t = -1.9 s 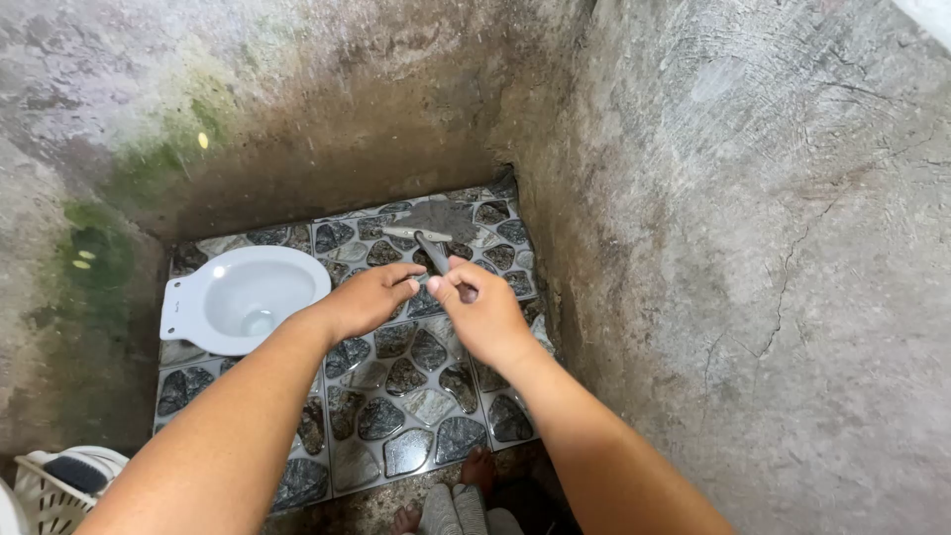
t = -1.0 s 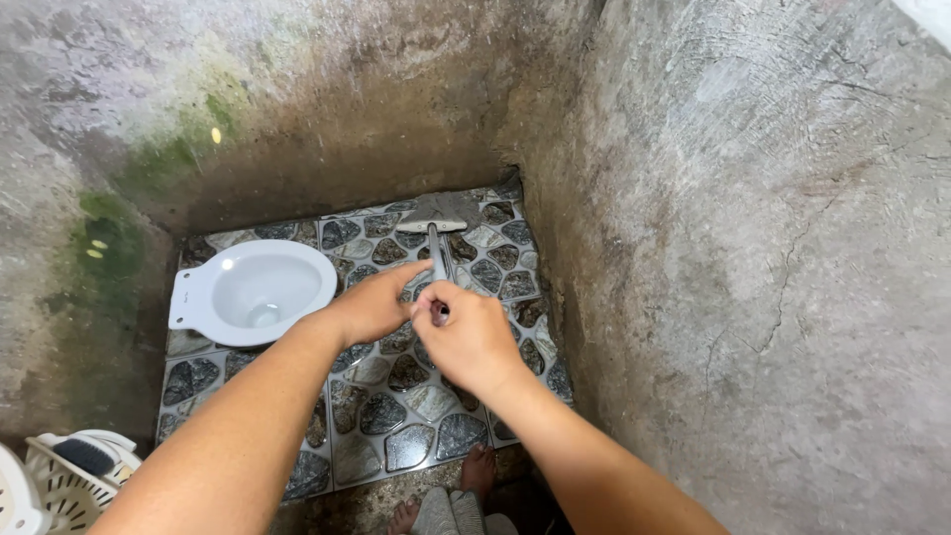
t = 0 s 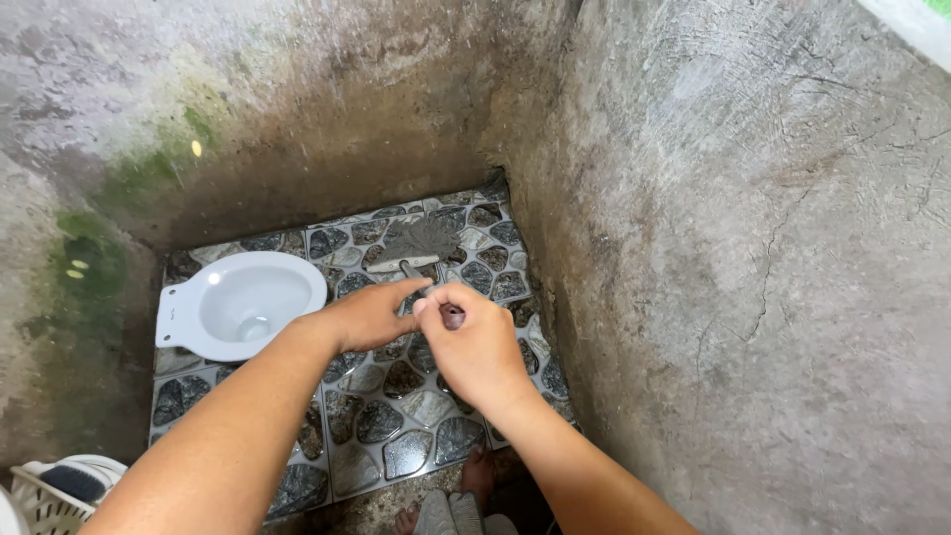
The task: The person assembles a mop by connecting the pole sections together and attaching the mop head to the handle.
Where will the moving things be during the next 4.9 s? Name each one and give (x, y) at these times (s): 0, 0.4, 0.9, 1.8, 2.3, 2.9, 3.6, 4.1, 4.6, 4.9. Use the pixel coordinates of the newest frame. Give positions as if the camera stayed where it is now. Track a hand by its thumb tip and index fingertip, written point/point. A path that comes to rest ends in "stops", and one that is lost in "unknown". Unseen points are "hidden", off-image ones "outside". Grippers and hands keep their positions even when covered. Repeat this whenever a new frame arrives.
mop with grey pole and grey cloth head: (412, 272) (411, 263) (404, 262) (392, 316) (393, 313) (388, 301) (422, 382) (410, 368) (392, 336) (391, 301)
left hand: (425, 320)/(427, 280) (411, 320)/(410, 277) (396, 334)/(390, 289) (400, 391)/(413, 349) (399, 370)/(402, 319) (387, 369)/(405, 316) (436, 436)/(447, 412) (423, 419)/(435, 373) (401, 383)/(406, 340) (390, 348)/(400, 315)
right hand: (420, 303)/(426, 309) (420, 322)/(423, 309) (410, 331)/(418, 317) (362, 405)/(381, 407) (402, 359)/(410, 370) (392, 380)/(397, 374) (403, 475)/(424, 465) (418, 451)/(433, 436) (406, 399)/(420, 394) (406, 358)/(419, 354)

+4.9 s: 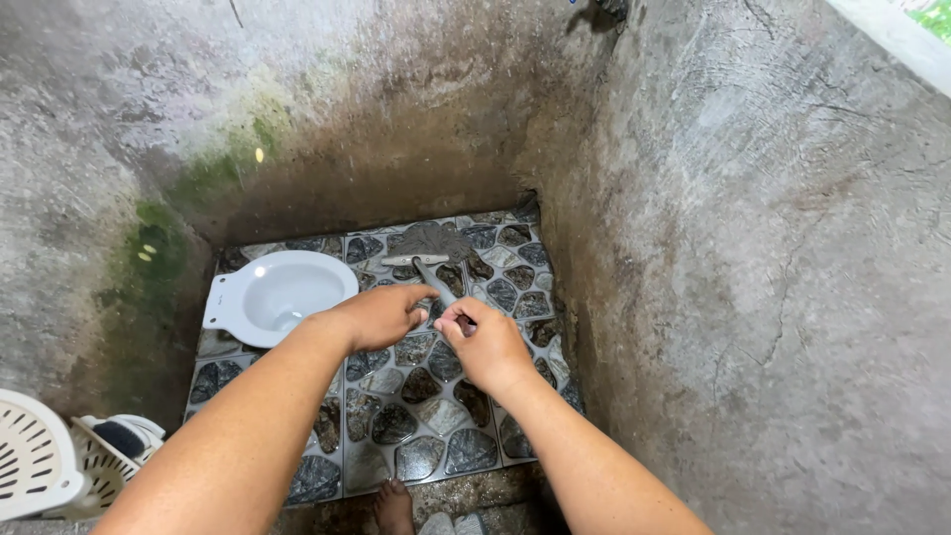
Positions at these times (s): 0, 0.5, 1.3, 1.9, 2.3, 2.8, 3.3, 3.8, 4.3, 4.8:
mop with grey pole and grey cloth head: (428, 275) (418, 237) (418, 239) (429, 256) (432, 288) (440, 336) (432, 327) (436, 321) (440, 303) (445, 263)
left hand: (423, 318)/(434, 292) (414, 277)/(425, 253) (410, 285)/(416, 257) (429, 311)/(430, 281) (428, 341)/(443, 304) (429, 412)/(454, 368) (429, 368)/(435, 354) (426, 372)/(432, 333) (417, 353)/(425, 310) (418, 312)/(421, 281)
right hand: (438, 324)/(449, 323) (420, 282)/(426, 278) (416, 285)/(434, 268) (427, 301)/(427, 285) (436, 374)/(410, 369) (453, 465)/(432, 469) (388, 418)/(424, 406) (401, 419)/(421, 401) (430, 383)/(425, 366) (457, 347)/(443, 323)

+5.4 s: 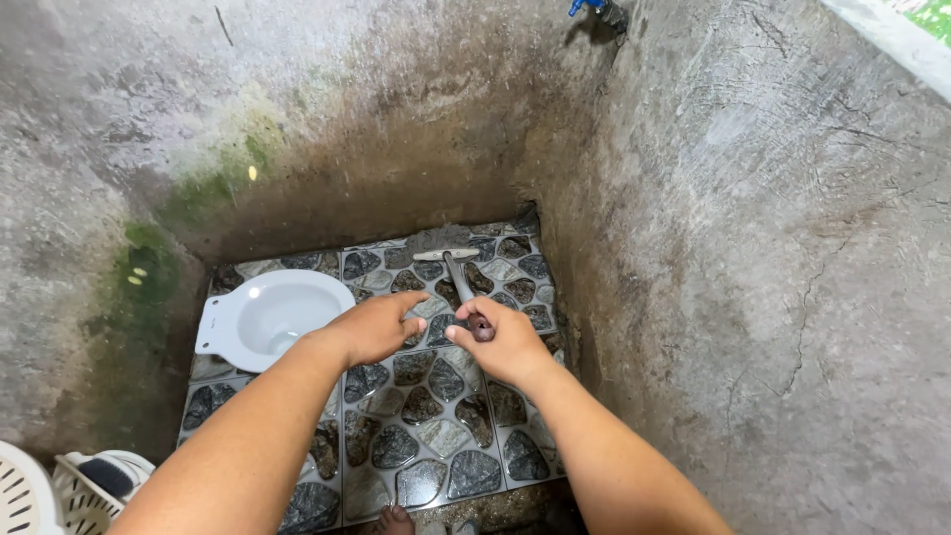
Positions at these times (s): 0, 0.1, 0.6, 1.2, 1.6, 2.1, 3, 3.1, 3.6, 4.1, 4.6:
mop with grey pole and grey cloth head: (456, 276) (458, 279) (437, 302) (433, 364) (430, 372) (430, 348) (431, 277) (430, 273) (428, 276) (417, 299) (411, 350)
left hand: (425, 324)/(427, 292) (426, 330)/(426, 297) (433, 359)/(442, 302) (429, 426)/(434, 385) (424, 433)/(442, 400) (417, 409)/(438, 380) (421, 329)/(422, 287) (420, 328)/(420, 286) (404, 336)/(404, 293) (419, 355)/(429, 314) (421, 410)/(438, 368)
right hand: (448, 336)/(463, 320) (443, 338)/(461, 330) (421, 373)/(425, 366) (414, 469)/(407, 453) (389, 479)/(402, 460) (394, 427)/(395, 433) (439, 318)/(439, 323) (445, 306)/(439, 307) (439, 318)/(439, 314) (421, 382)/(424, 373) (414, 446)/(420, 441)

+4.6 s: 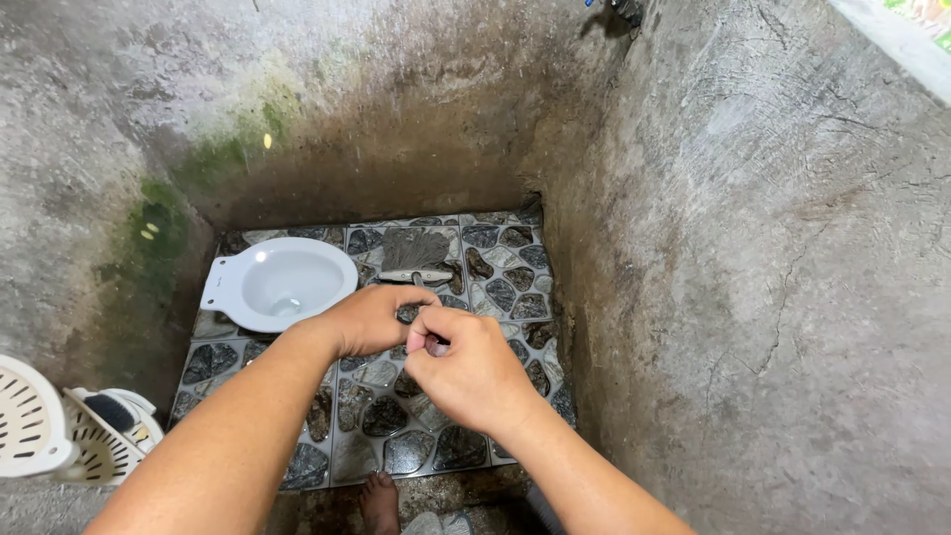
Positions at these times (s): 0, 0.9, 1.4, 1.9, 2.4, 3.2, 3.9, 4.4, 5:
mop with grey pole and grey cloth head: (418, 281) (418, 303) (424, 298) (424, 268) (423, 230) (411, 206) (406, 223) (397, 241) (393, 280)
left hand: (422, 342)/(440, 308) (422, 335)/(430, 331) (439, 330)/(449, 325) (421, 298)/(433, 287) (404, 272)/(414, 246) (389, 254)/(398, 228) (387, 277)/(393, 249) (398, 303)/(409, 267) (400, 357)/(414, 331)
right hand: (416, 354)/(421, 353) (409, 396)/(405, 388) (436, 379)/(427, 381) (443, 345)/(430, 343) (438, 293)/(421, 287) (423, 262)/(409, 258) (418, 291)/(414, 284) (404, 318)/(401, 311) (404, 396)/(404, 389)

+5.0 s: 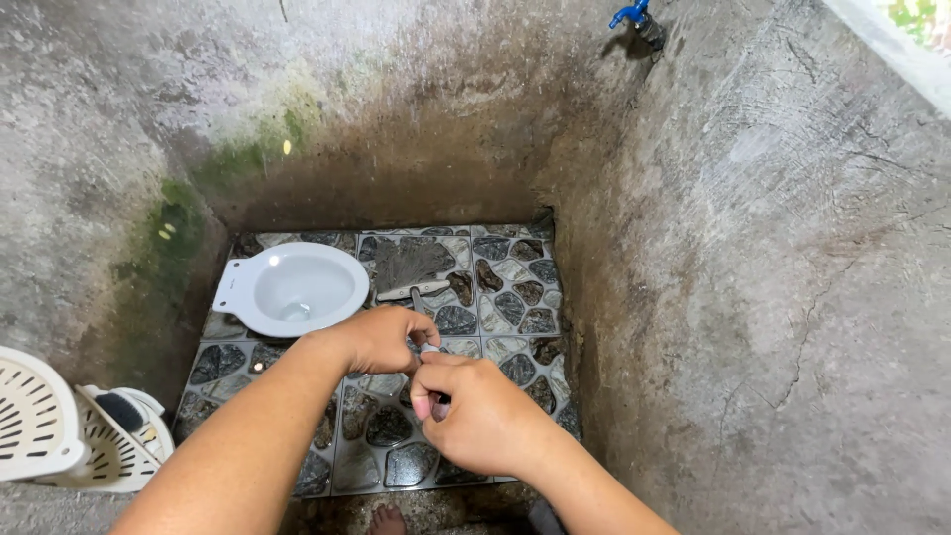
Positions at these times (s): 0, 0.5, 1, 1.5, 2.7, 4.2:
mop with grey pole and grey cloth head: (418, 300) (412, 313) (417, 304) (413, 270) (387, 280) (374, 318)
left hand: (420, 377)/(432, 350) (416, 374)/(429, 337) (411, 366)/(415, 328) (387, 337)/(393, 301) (386, 335)/(394, 290) (385, 395)/(393, 338)
right hand: (428, 422)/(429, 414) (431, 409)/(426, 405) (447, 400)/(445, 399) (451, 355)/(415, 340) (388, 350)/(392, 346) (380, 415)/(373, 413)

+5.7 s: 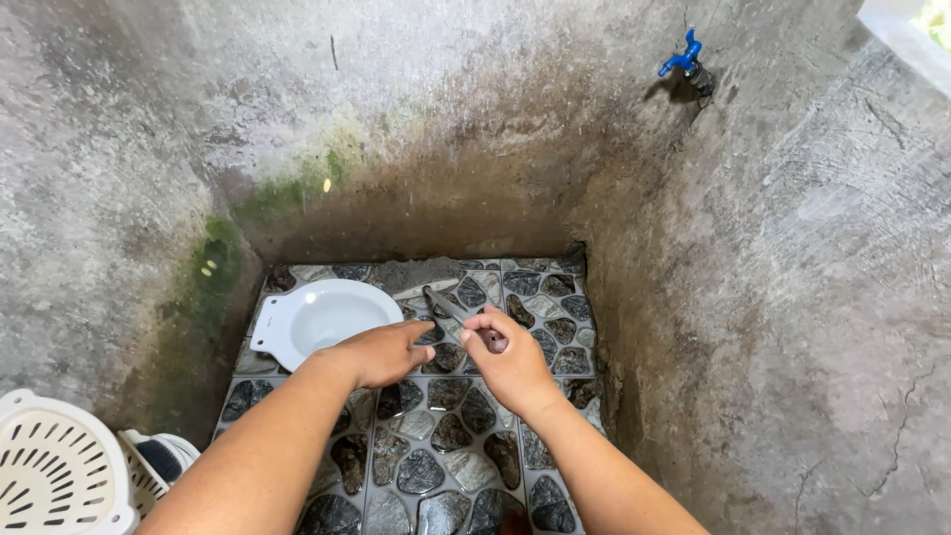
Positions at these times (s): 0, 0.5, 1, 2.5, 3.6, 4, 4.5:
mop with grey pole and grey cloth head: (446, 306) (463, 265) (470, 240) (461, 175) (456, 109) (443, 88) (390, 79)
left hand: (431, 353)/(428, 325) (473, 297)/(465, 275) (497, 269)/(512, 250) (448, 201)/(445, 212) (465, 155)/(470, 150) (449, 139)/(448, 137) (402, 129)/(399, 131)
right hand: (465, 336)/(467, 330) (492, 283)/(493, 278) (508, 265)/(503, 264) (440, 174)/(432, 171) (425, 81)/(448, 101) (415, 61)/(437, 81) (358, 49)/(376, 67)

